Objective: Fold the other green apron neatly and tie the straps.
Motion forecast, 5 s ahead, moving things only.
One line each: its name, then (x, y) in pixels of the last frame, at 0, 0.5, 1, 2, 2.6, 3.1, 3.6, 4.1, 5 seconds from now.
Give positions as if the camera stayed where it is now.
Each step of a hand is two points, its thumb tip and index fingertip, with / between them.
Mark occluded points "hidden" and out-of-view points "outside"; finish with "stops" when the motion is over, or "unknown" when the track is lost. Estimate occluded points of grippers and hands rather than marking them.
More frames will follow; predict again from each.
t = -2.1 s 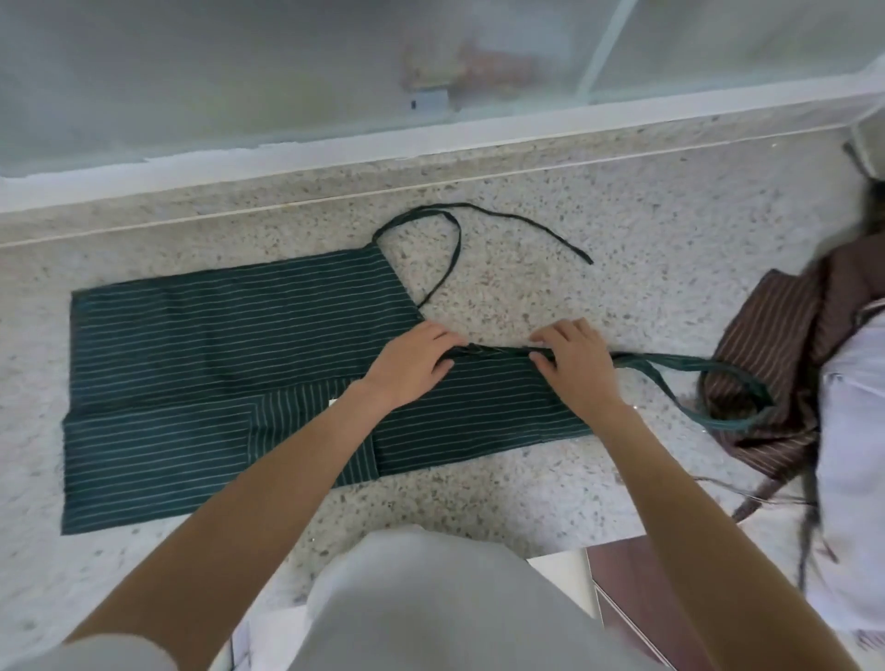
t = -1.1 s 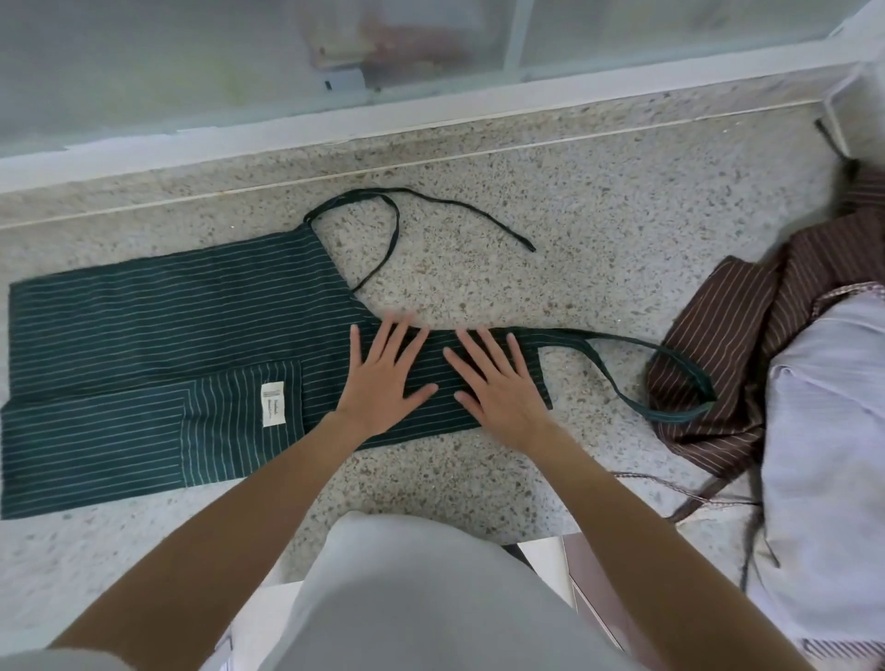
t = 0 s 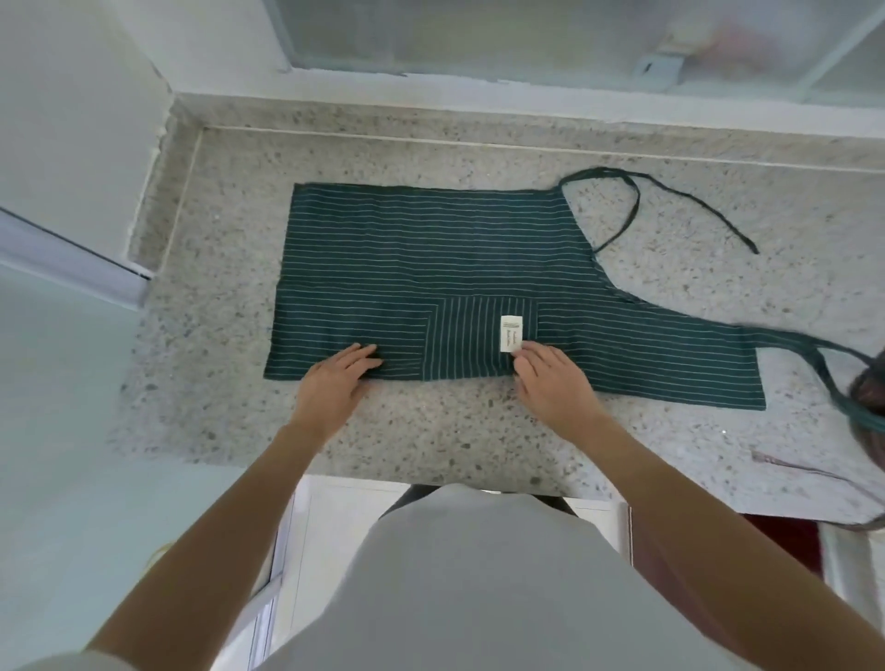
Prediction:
green striped apron: (484, 293) (434, 281) (436, 270) (439, 274) (461, 274) (467, 280) (468, 283) (469, 277) (489, 297)
left hand: (374, 377)/(381, 357) (334, 270)/(328, 269) (339, 226)/(340, 228) (516, 290)/(511, 249) (483, 323)/(494, 260) (549, 312)/(533, 260) (549, 314)/(531, 263) (379, 325)/(363, 300) (284, 283)/(267, 280)
right hand: (524, 386)/(524, 369) (538, 279)/(545, 272) (511, 209)/(514, 209) (639, 337)/(677, 342) (716, 287)/(707, 281) (677, 297)/(680, 314) (691, 297)/(716, 293) (428, 320)/(429, 310) (441, 351)/(454, 315)

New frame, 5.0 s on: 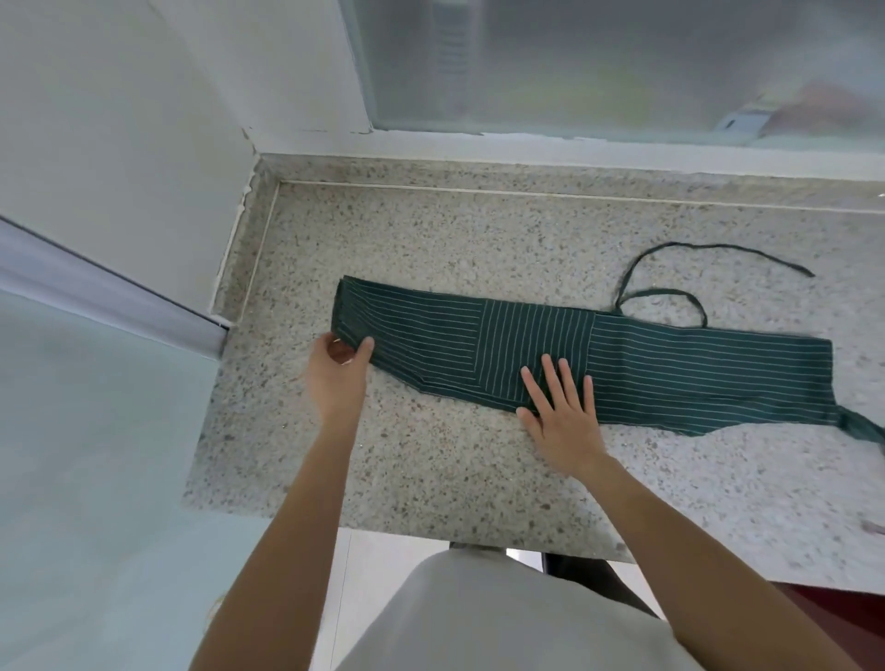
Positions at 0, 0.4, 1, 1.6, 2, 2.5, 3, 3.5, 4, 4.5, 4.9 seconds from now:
green striped apron: (574, 353) (640, 304) (671, 370) (664, 363) (691, 389) (700, 383) (737, 384) (782, 394) (830, 362) (806, 367) (806, 364)
left hand: (369, 338)/(351, 335) (708, 332)/(681, 326) (651, 406)/(631, 364) (563, 404)/(552, 361) (552, 413)/(573, 383) (579, 389)/(594, 360) (579, 392)/(617, 385) (692, 418)/(692, 414) (840, 289)/(839, 279) (805, 302)/(804, 296) (756, 406)/(782, 355)
right hand: (521, 407)/(530, 367) (705, 425)/(694, 400) (737, 375)/(752, 370) (744, 359)/(754, 353) (820, 402)/(830, 399) (808, 387)/(825, 363) (772, 425)/(786, 418) (787, 474)/(793, 430) (837, 427)/(837, 436) (831, 430)/(872, 421) (786, 449)/(814, 401)

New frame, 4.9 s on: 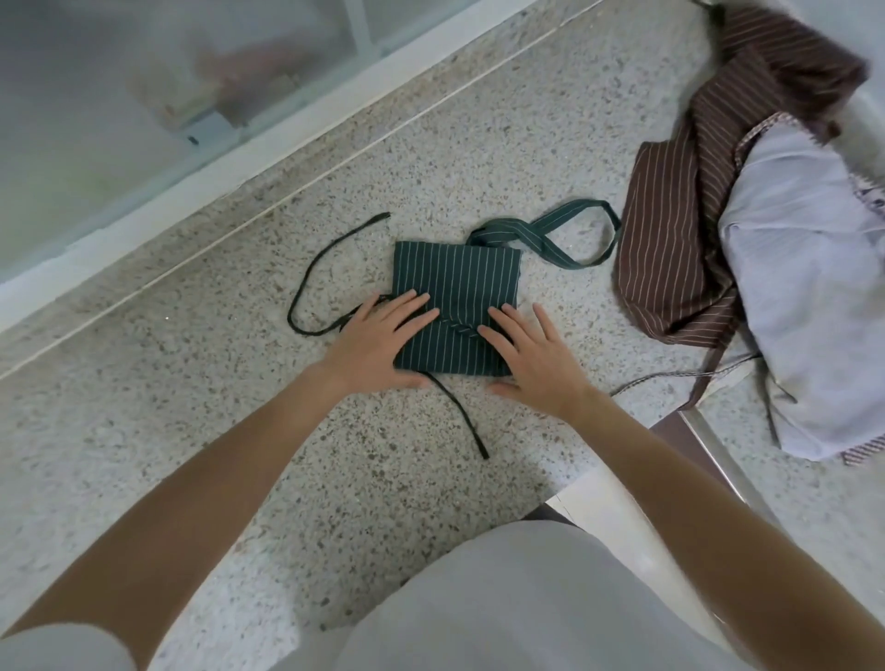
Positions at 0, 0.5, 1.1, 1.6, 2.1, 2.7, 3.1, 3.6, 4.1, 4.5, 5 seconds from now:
green striped apron: (455, 306) (450, 284) (424, 333) (416, 337) (418, 342) (434, 352) (427, 338) (424, 320) (414, 350) (374, 493) (309, 417)
left hand: (430, 383)/(434, 309) (410, 306)/(396, 287) (387, 308)/(377, 289) (455, 375)/(425, 316) (423, 366)/(389, 321) (432, 376)/(408, 348) (427, 359)/(400, 327) (370, 377)/(385, 383) (368, 466)/(367, 457) (285, 473)/(296, 449) (268, 461)/(289, 440)
right hand: (487, 389)/(486, 328) (497, 272)/(506, 268) (463, 341)/(487, 364) (445, 341)/(435, 314) (438, 361)/(415, 301) (461, 389)/(435, 323) (447, 349)/(431, 310) (436, 337)/(440, 314) (417, 372)/(453, 345) (410, 468)/(366, 454) (321, 451)/(324, 387)

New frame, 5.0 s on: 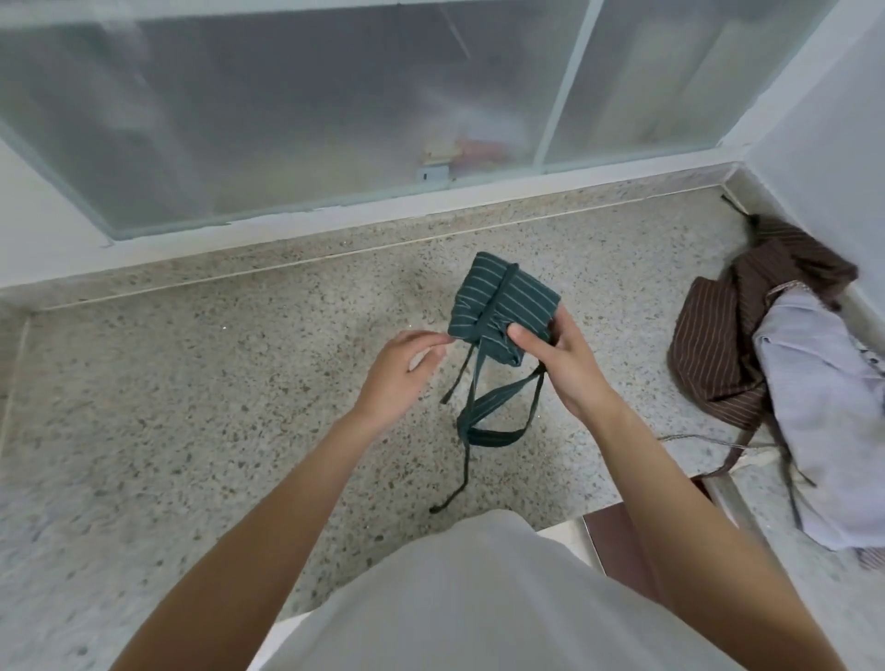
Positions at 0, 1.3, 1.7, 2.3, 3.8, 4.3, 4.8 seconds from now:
green striped apron: (503, 307) (425, 313) (440, 310) (445, 293) (437, 339) (422, 340) (413, 333)
left hand: (443, 346)/(457, 341) (411, 320)/(408, 314) (429, 319)/(430, 312) (438, 346)/(426, 340) (407, 335)/(410, 331) (396, 337)/(399, 330) (395, 342)/(388, 343)
right hand: (507, 327)/(516, 294) (427, 318)/(435, 305) (433, 313)/(458, 319) (447, 321)/(439, 321) (406, 335)/(409, 333) (413, 325)/(404, 320) (406, 334)/(399, 334)

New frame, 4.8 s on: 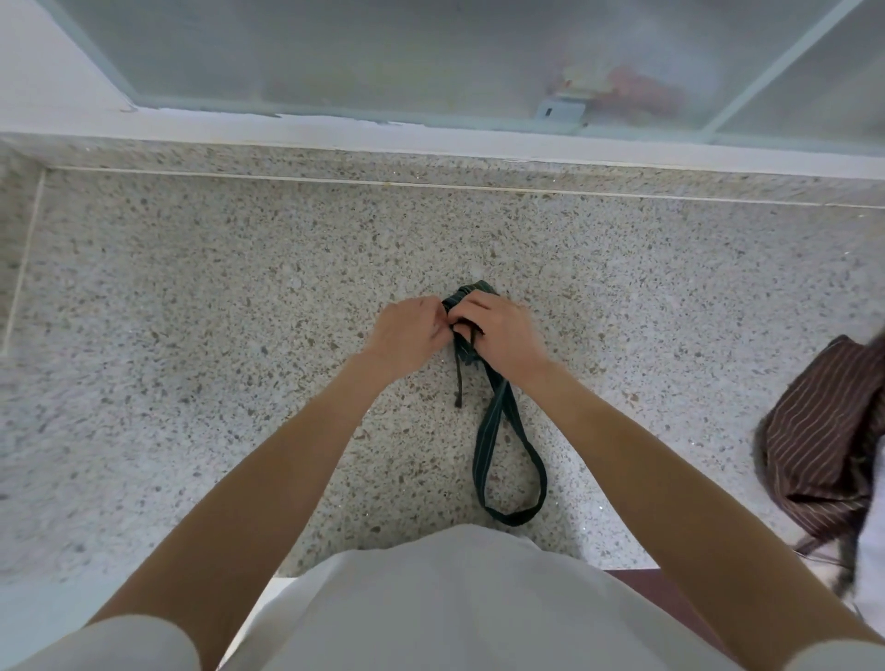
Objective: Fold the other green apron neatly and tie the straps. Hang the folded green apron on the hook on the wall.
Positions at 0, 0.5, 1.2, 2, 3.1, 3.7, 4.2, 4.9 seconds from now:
green striped apron: (470, 321) (467, 326) (468, 325) (474, 332) outside outside outside outside
left hand: (446, 325)/(438, 322) (437, 325)/(434, 322) (415, 328)/(412, 333) (450, 485)/(462, 467) outside unknown
right hand: (461, 322)/(453, 320) (461, 324)/(448, 326) (486, 314)/(487, 311) (541, 462)/(527, 447) unknown

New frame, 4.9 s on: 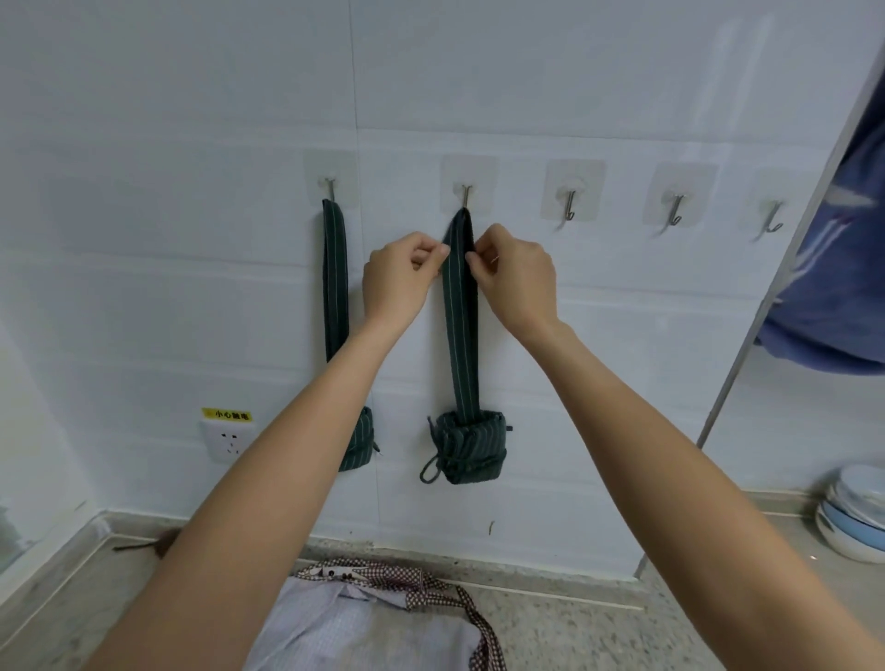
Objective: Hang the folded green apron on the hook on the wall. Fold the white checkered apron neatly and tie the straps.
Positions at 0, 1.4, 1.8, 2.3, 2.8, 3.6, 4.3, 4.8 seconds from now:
green striped apron: (469, 445) (440, 449) (442, 450) (442, 450) (442, 450) (442, 450) hidden hidden
white checkered apron: (366, 625) (366, 625) outside outside outside outside hidden hidden
left hand: (444, 245)/(443, 253) (420, 466)/(415, 431) (288, 631)/(267, 599) outside/(290, 622) outside unknown
right hand: (471, 253)/(479, 255) (451, 476)/(467, 459) outside/(359, 619) (397, 650)/(385, 587) outside unknown

